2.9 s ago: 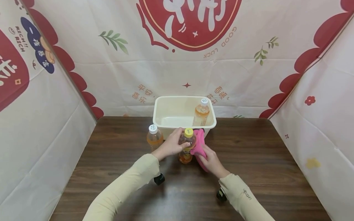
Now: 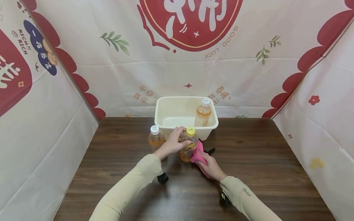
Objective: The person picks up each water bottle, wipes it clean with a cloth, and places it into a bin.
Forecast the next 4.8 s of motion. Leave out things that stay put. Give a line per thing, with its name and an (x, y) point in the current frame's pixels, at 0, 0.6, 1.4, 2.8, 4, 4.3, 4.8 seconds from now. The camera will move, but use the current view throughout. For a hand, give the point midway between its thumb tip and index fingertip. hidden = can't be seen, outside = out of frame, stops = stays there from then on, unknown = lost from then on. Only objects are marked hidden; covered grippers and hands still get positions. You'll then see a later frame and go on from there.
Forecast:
pink cleaning cloth: (200, 155) (201, 136) (200, 153) (201, 148) (201, 139) (199, 153) (201, 156)
right hand: (201, 157) (205, 140) (201, 157) (202, 156) (204, 143) (201, 158) (201, 161)

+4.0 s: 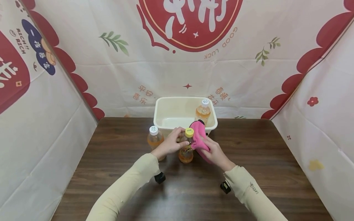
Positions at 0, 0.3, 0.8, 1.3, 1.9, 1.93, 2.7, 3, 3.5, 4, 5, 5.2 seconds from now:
pink cleaning cloth: (200, 140) (198, 153) (200, 157) (206, 149) (200, 135) (199, 135) (199, 160) (199, 159) (201, 138) (200, 141) (201, 150) (202, 140)
right hand: (203, 144) (200, 158) (200, 162) (210, 153) (204, 142) (203, 142) (200, 164) (200, 164) (204, 142) (203, 145) (203, 154) (205, 144)

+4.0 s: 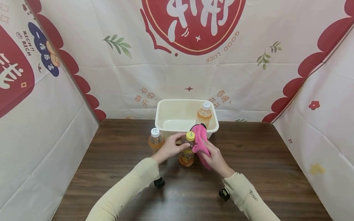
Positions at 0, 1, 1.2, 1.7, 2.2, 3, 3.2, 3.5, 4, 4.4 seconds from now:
pink cleaning cloth: (201, 144) (203, 152) (204, 142) (201, 149) (200, 159) (200, 140) (201, 142) (198, 159) (203, 159) (230, 147)
right hand: (204, 147) (205, 157) (207, 147) (203, 156) (201, 163) (204, 146) (204, 150) (200, 165) (204, 164) (233, 149)

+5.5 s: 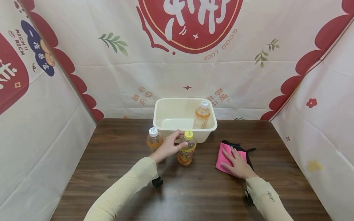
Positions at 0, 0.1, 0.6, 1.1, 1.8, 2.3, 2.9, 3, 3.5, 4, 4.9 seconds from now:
yellow-capped drink bottle: (186, 149) (187, 149) (187, 149) (187, 149) (188, 145) (185, 114) (186, 106) (186, 106) (188, 115) (188, 117) (185, 117)
left hand: (193, 138) (194, 139) (193, 139) (194, 138) (196, 133) (192, 101) (193, 94) (193, 95) (196, 104) (195, 108) (184, 99)
right hand: (228, 156) (232, 150) (225, 129) (216, 130) stops

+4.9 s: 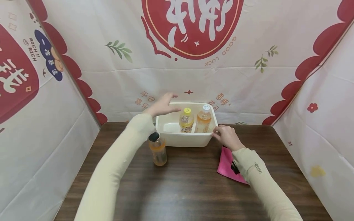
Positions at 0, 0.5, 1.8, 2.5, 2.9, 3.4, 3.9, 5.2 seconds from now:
pink cleaning cloth: (232, 165) (232, 165) (232, 165) (233, 162) (233, 161) (232, 157) (230, 151) (166, 139)
left hand: (185, 102) (164, 113) (164, 142) stops
right hand: (218, 134) (218, 133) (220, 135) (229, 165) (229, 163) (232, 161) (232, 157) (169, 147)

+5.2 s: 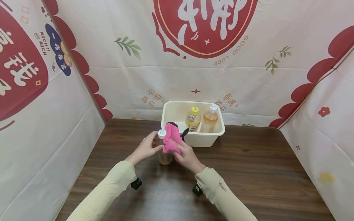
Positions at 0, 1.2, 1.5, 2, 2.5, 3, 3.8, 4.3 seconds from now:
pink cleaning cloth: (173, 139) (176, 146) (171, 132) (174, 145) (175, 157) (174, 137) (176, 159) (177, 152)
right hand: (175, 146) (178, 152) (175, 139) (178, 151) (179, 162) (178, 144) (179, 164) (179, 157)

